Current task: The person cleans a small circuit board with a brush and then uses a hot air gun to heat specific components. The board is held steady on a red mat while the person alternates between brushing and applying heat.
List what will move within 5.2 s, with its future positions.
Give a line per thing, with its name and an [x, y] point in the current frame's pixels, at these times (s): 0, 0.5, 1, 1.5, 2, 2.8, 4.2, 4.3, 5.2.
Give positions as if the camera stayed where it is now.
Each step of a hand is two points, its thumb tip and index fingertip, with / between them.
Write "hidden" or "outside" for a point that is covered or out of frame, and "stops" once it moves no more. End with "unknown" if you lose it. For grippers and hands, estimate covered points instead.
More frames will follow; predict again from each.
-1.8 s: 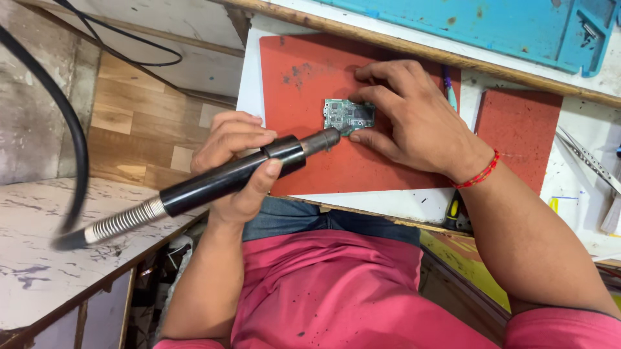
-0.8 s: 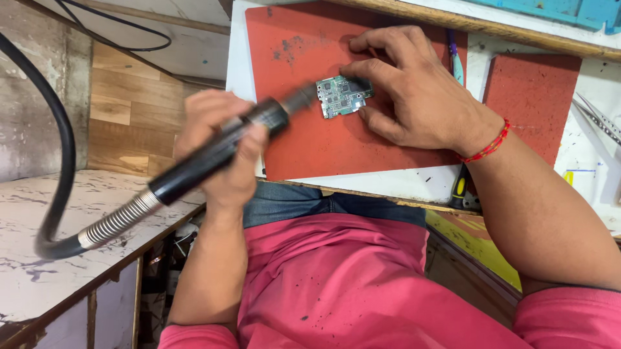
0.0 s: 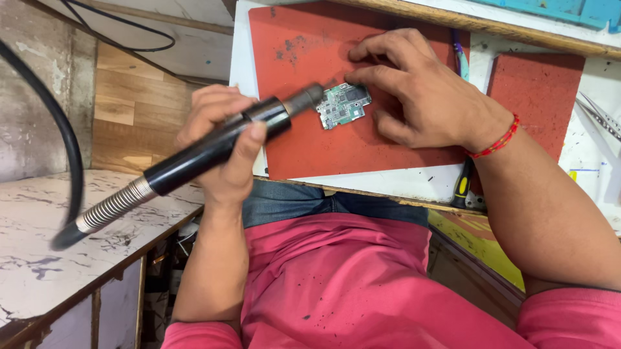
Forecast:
black hot air gun: [204, 155] [238, 160] [236, 161] [227, 156] [235, 144] [234, 155] [216, 155] [222, 165] [232, 168]
small green circuit board: [343, 105] [340, 100] [342, 101] [342, 105] [343, 106] [338, 96] [348, 92] stops
left hand: [272, 133]/[254, 111] [303, 146]/[281, 116] [291, 138]/[269, 116] [290, 133]/[269, 110] [301, 133]/[282, 109] [301, 147]/[282, 118] [282, 135]/[262, 112] [280, 132]/[256, 110] [292, 144]/[271, 118]
right hand: [381, 114]/[351, 75] [370, 107]/[354, 70] [372, 108]/[358, 74] [373, 107]/[359, 72] [373, 107]/[358, 75] [370, 98]/[357, 72] [362, 115]/[351, 62] [365, 114]/[352, 63] [369, 113]/[352, 72]

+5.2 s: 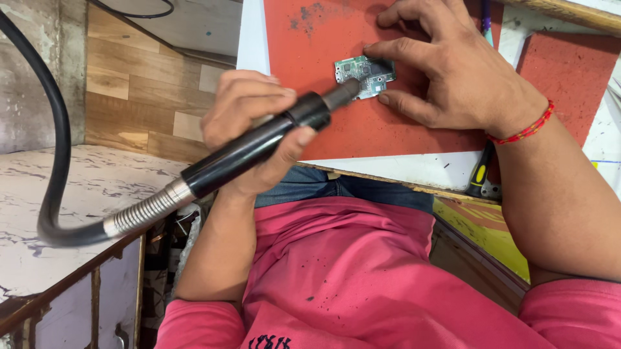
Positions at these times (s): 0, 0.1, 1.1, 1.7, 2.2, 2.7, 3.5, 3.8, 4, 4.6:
black hot air gun: [244, 151] [241, 147] [244, 137] [216, 146] [225, 154] [211, 150] [233, 139] [219, 128] [232, 132] [247, 138]
left hand: [309, 127]/[286, 99] [314, 145]/[295, 110] [306, 118]/[283, 91] [264, 113]/[258, 102] [279, 123]/[263, 102] [270, 123]/[253, 103] [293, 113]/[271, 91] [287, 104]/[264, 87] [294, 108]/[271, 85] [314, 120]/[288, 91]
right hand: [387, 97]/[372, 52] [390, 99]/[370, 56] [387, 84]/[371, 51] [388, 90]/[370, 48] [386, 86]/[370, 48] stops

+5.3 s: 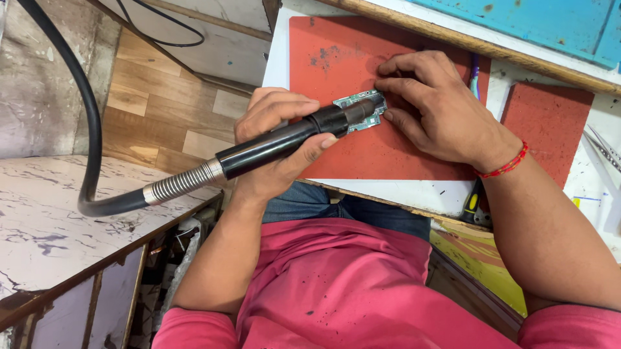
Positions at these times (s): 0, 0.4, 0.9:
black hot air gun: [272, 145] [249, 149] [237, 157]
left hand: [333, 140]/[313, 110] [311, 129]/[291, 107] [296, 136]/[280, 118]

